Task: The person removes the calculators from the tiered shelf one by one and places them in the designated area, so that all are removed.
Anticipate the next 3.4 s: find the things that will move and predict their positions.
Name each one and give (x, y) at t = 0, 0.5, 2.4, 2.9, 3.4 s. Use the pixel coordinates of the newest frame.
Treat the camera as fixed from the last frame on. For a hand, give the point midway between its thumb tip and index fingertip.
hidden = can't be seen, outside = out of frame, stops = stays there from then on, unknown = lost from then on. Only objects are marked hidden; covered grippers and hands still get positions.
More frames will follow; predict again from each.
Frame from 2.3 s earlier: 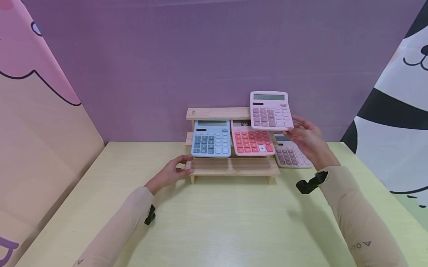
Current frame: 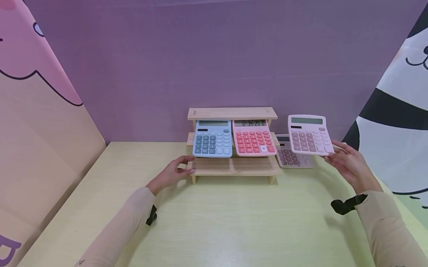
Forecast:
pale pink calculator: (310, 134) (319, 143) (335, 155) stops
right hand: (332, 145) (342, 154) (357, 164) (356, 164) (354, 165)

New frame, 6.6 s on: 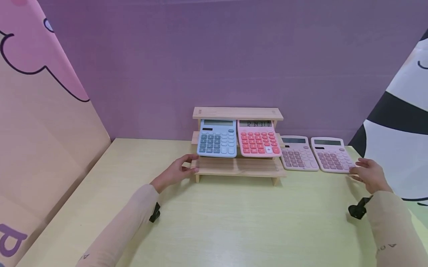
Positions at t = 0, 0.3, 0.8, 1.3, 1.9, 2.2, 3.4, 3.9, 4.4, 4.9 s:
right hand: (356, 163) (351, 159) (337, 158) (320, 158) (306, 160) (299, 159) (284, 148) stops

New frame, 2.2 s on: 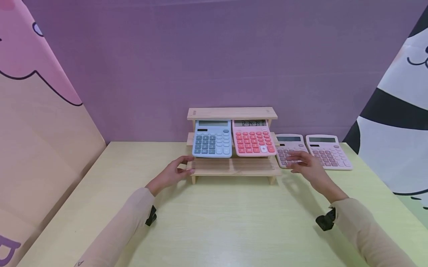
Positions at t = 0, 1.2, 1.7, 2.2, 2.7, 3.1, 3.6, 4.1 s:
right hand: (294, 157) (279, 147) (278, 146) (277, 146) (278, 146) (279, 147) (280, 150) (284, 150)

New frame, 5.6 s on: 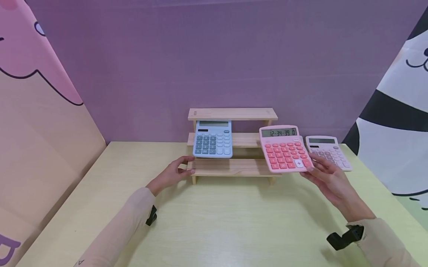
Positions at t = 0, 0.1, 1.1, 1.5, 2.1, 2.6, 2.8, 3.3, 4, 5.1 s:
pink calculator with coral keys: (285, 148) (288, 149) (311, 158) (310, 163) (308, 171) (305, 177) stops
right hand: (312, 158) (316, 159) (340, 170) unknown

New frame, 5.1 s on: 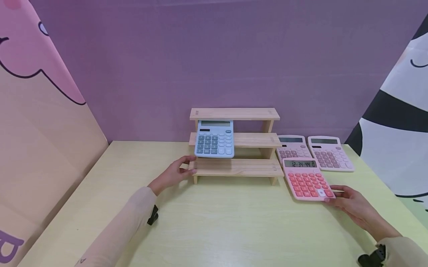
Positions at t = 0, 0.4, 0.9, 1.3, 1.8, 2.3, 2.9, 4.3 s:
right hand: (332, 191) (331, 191) (332, 191) (333, 191) (336, 184) (323, 179) (298, 175) (253, 162)

